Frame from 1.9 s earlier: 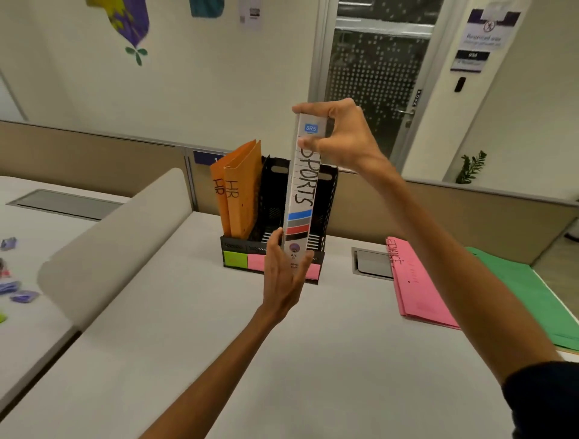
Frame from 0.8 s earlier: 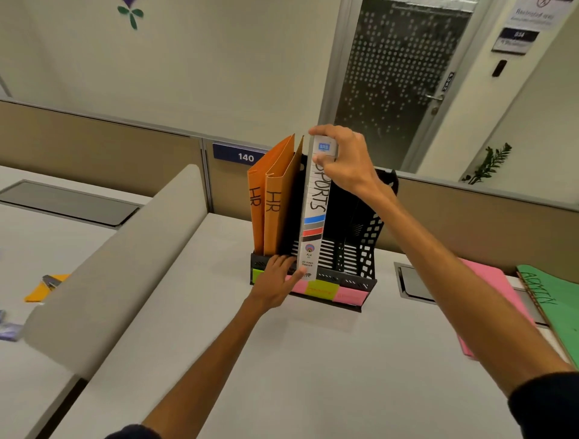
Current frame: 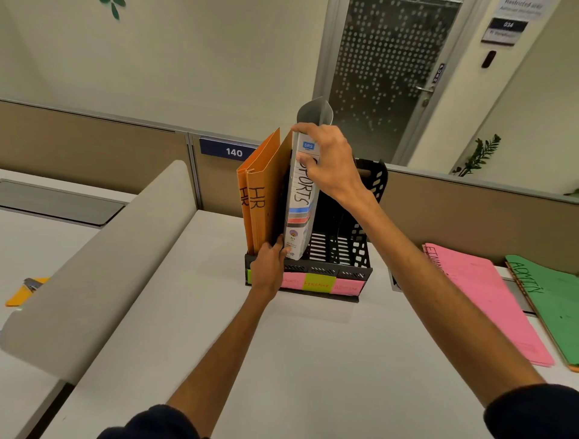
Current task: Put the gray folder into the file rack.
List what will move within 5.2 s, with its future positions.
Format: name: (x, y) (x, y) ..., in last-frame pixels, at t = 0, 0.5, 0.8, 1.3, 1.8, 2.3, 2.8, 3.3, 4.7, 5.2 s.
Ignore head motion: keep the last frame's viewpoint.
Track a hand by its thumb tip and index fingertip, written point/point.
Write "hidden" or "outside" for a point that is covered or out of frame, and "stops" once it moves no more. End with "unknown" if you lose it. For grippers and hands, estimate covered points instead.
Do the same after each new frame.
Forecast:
gray SPORTS binder: (303, 188) (306, 192) (305, 190) (307, 192) (309, 192) (308, 193) (302, 196) (306, 198) (294, 202) (292, 199)
left hand: (286, 249)/(280, 238) (301, 254)/(281, 247) (303, 249)/(280, 249) (292, 259)/(278, 250) (297, 255)/(280, 247) (298, 256)/(280, 249) (300, 256)/(280, 248) (301, 255)/(281, 249) (292, 254)/(278, 245) (283, 253)/(274, 243)
right hand: (299, 154)/(297, 127) (308, 158)/(311, 129) (301, 164)/(306, 129) (310, 166)/(315, 131) (310, 170)/(314, 138) (307, 171)/(313, 137) (301, 184)/(300, 153) (309, 187)/(309, 156) (297, 212)/(289, 191) (293, 208)/(303, 181)

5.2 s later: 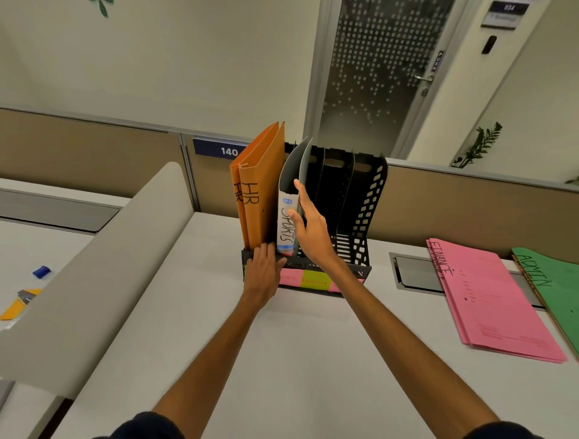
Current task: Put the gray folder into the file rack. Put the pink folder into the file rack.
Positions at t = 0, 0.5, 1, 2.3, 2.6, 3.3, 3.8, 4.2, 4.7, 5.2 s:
pink FINANCE folder: (492, 299) (492, 299) (492, 299) (500, 300) (490, 298) (502, 293) (503, 266) (472, 242) (421, 236) (394, 227)
left hand: (283, 256)/(274, 245) (278, 263)/(274, 247) (324, 295)/(318, 276) (513, 335)/(489, 324) (496, 323)/(477, 330) (509, 336)/(490, 317) (537, 336)/(502, 301) (487, 328)/(484, 310) (416, 314)/(416, 302) (398, 304)/(392, 293)
right hand: (291, 210)/(301, 181) (317, 224)/(323, 198) (387, 273)/(380, 266) (563, 349)/(563, 330) (547, 347)/(558, 341) (569, 354)/(570, 334) (563, 344)/(573, 323) (557, 255)/(578, 215) (505, 198)/(497, 156) (475, 180)/(456, 152)

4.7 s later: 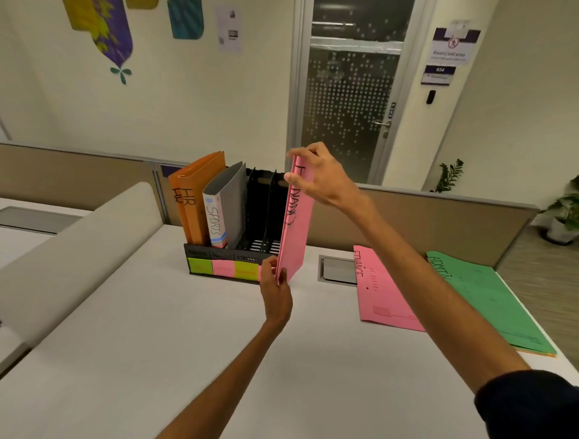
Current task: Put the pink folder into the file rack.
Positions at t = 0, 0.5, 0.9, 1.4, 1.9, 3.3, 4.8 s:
pink FINANCE folder: (296, 220) (265, 210) (248, 207) (236, 209) (236, 206) (245, 191) (251, 201)
left hand: (283, 271)/(281, 261) (267, 262)/(262, 253) (260, 257)/(247, 255) (241, 253)/(239, 255) (238, 244)/(236, 241) stops
right hand: (287, 174)/(290, 153) (256, 161)/(251, 148) (250, 151)/(243, 146) (227, 157)/(230, 127) (232, 169)/(231, 136) (246, 162)/(246, 134) (239, 199)/(241, 172)

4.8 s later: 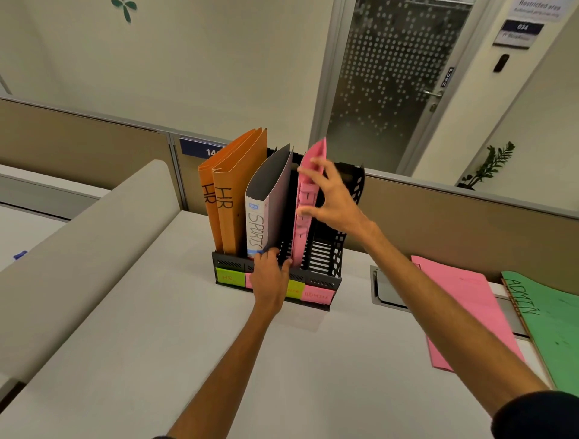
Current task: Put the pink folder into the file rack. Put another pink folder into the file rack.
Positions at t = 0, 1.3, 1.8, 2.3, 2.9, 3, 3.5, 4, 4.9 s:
pink FINANCE folder: (466, 306) (466, 306) (466, 306) (466, 306) (466, 306) (466, 306) (466, 306) (464, 318) (467, 333)
left hand: (289, 259)/(278, 252) (284, 259)/(276, 252) (288, 275)/(275, 253) (304, 289)/(298, 263) (417, 353)/(407, 324) (434, 362)/(422, 333) (473, 360)/(452, 337) (461, 355)/(438, 346) (478, 379)/(459, 355)
right hand: (297, 209)/(301, 169) (287, 201)/(301, 170) (300, 209)/(303, 197) (342, 246)/(342, 230) (484, 328)/(479, 310) (503, 341)/(500, 322) (559, 369)/(554, 356) (515, 385)/(533, 375) (529, 415)/(539, 400)

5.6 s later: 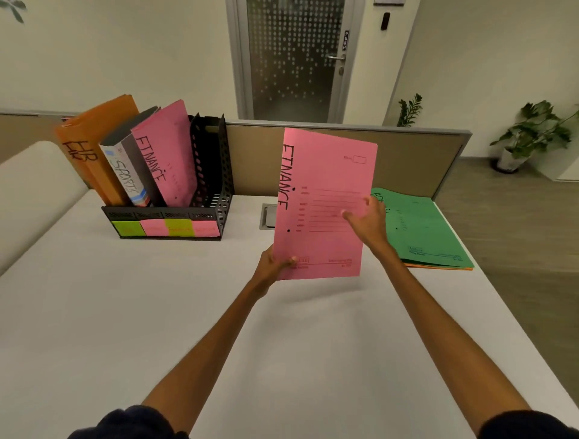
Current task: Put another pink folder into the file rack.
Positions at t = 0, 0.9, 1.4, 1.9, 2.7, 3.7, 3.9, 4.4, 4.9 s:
pink FINANCE folder: (323, 205) (273, 199) (251, 193) (221, 171) (146, 151) (150, 149) (152, 144) (167, 135) (166, 136)
left hand: (299, 258)/(293, 241) (269, 260)/(262, 259) (250, 245)/(257, 256) (209, 227)/(221, 236) (138, 209)/(150, 214) (139, 194)/(149, 206) (143, 191)/(152, 204) (161, 196)/(158, 192) (161, 193)/(160, 188)
right hand: (341, 211)/(362, 200) (259, 164)/(268, 145) (235, 151)/(240, 124) (195, 118)/(201, 89) (84, 113)/(86, 62) (109, 115)/(109, 71) (111, 113)/(109, 74) (138, 118)/(135, 86) (133, 122)/(135, 93)

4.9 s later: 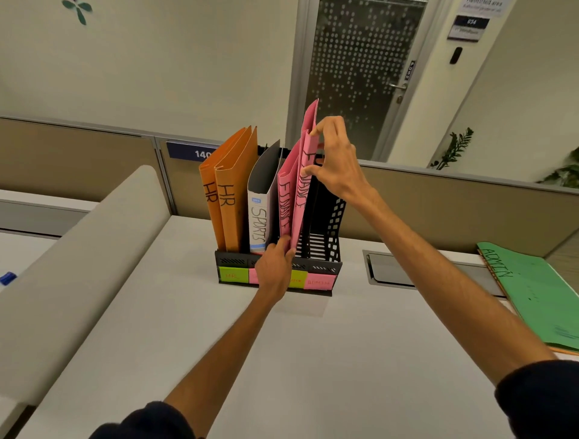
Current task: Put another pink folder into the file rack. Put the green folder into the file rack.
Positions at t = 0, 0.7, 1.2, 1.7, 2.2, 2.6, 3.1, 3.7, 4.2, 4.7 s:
pink FINANCE folder: (303, 179) (303, 183) (305, 192) (298, 193) (303, 196) stops
left hand: (294, 246)/(288, 238) (294, 242)/(287, 239) (293, 242)/(283, 251) (291, 239)/(277, 232) (294, 246)/(286, 238) (323, 259)/(316, 250) (389, 289)/(372, 272) (526, 328)/(489, 308) (570, 333)/(528, 316) (561, 319)/(521, 306)
right hand: (300, 172)/(313, 139) (297, 182)/(314, 155) (300, 204)/(310, 177) (293, 212)/(299, 176) (313, 227)/(324, 195) (356, 247)/(356, 243) (434, 282)/(430, 276) (562, 316)/(558, 305) outside outside

